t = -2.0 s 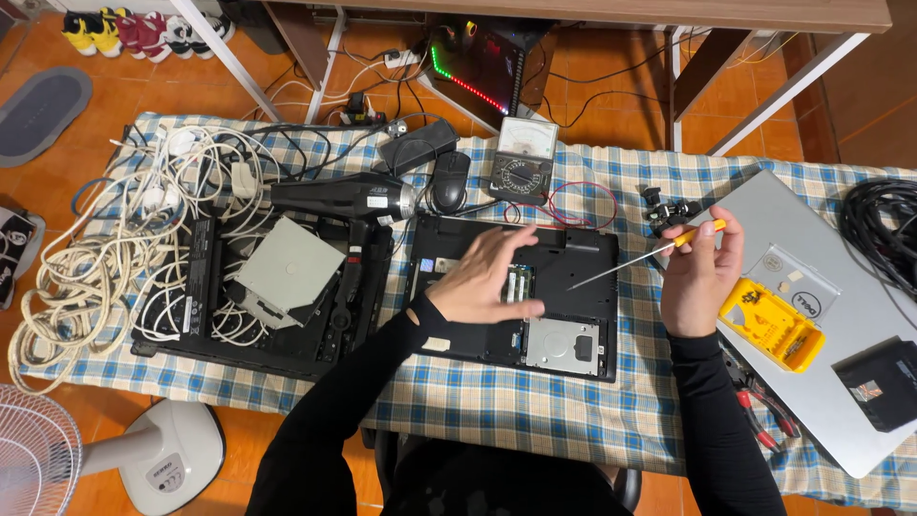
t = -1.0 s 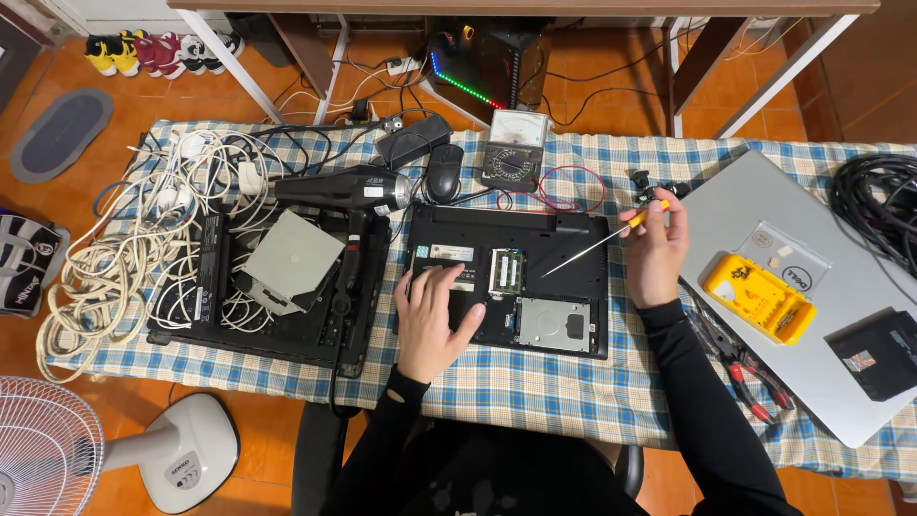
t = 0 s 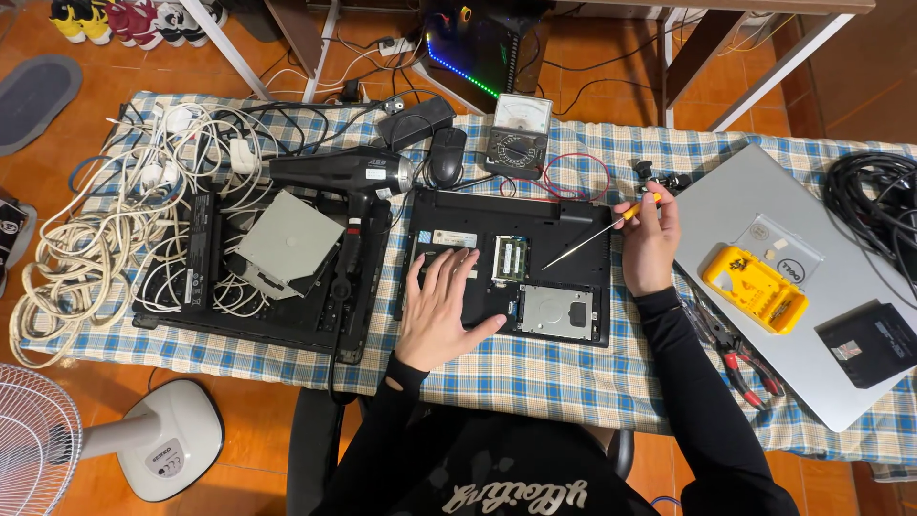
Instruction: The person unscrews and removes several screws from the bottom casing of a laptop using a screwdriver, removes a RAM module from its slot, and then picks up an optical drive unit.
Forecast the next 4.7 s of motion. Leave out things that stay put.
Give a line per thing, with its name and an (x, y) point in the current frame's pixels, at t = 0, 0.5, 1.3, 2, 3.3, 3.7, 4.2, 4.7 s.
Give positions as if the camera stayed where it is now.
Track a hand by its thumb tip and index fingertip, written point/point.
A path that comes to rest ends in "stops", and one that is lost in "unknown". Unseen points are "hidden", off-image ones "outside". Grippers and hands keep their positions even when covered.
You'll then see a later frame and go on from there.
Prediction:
left hand: (501, 320)/(469, 252) (506, 341)/(465, 253) stops

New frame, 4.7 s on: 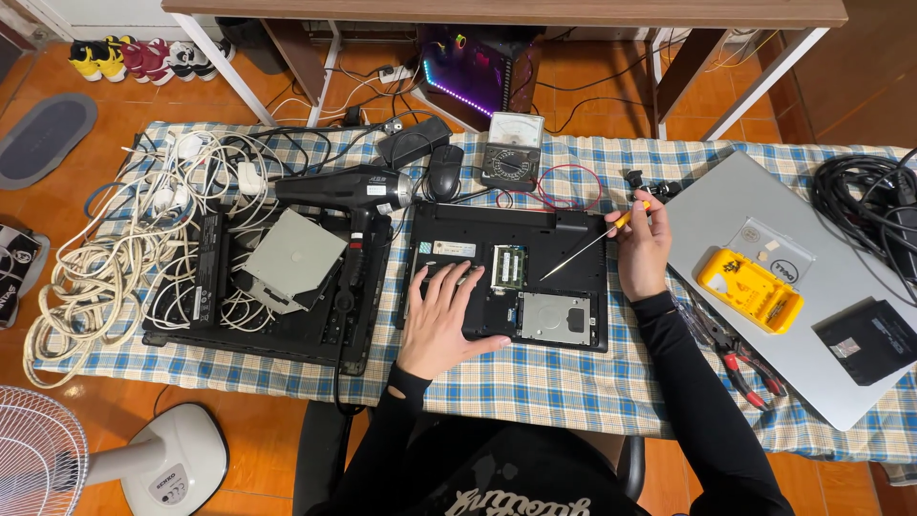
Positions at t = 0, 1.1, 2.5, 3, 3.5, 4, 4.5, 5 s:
yellow-handled long screwdriver: (605, 235) (604, 236) (614, 232) (670, 275) (628, 306) (619, 307) stops
left hand: (508, 346)/(475, 269) (508, 347)/(475, 270) (508, 348)/(476, 273) (499, 367)/(484, 319) (481, 352)/(456, 303) stops
right hand: (641, 205)/(634, 193) (643, 205)/(636, 193) (655, 201)/(651, 188) (698, 285)/(714, 295) (634, 337)/(629, 325) (625, 339)/(623, 327) stops

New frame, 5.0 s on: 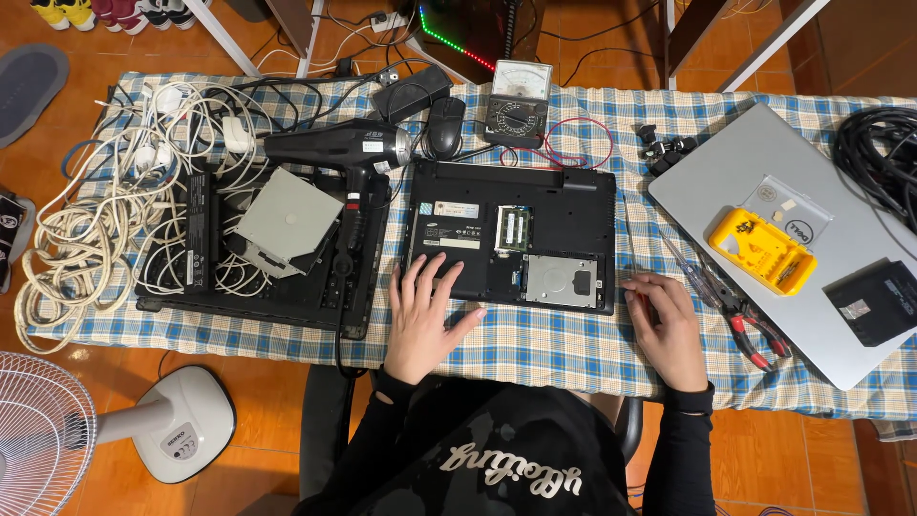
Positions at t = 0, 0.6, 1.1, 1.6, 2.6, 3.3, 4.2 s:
gray optical drive: (288, 216) (288, 216) (288, 216) (288, 216) (298, 231) (286, 233) (246, 221)
left hand: (482, 314)/(458, 266) (478, 308)/(433, 256) (468, 297)/(418, 254) (457, 299)/(411, 251) (319, 281)/(241, 223) (310, 282)/(235, 214) (276, 278)/(178, 206)
right hand: (631, 297)/(628, 285) (632, 298)/(635, 281) (614, 293)/(619, 284) (622, 306)/(626, 293) (638, 323)/(646, 307) (641, 337)/(648, 323) (629, 302)/(631, 296)

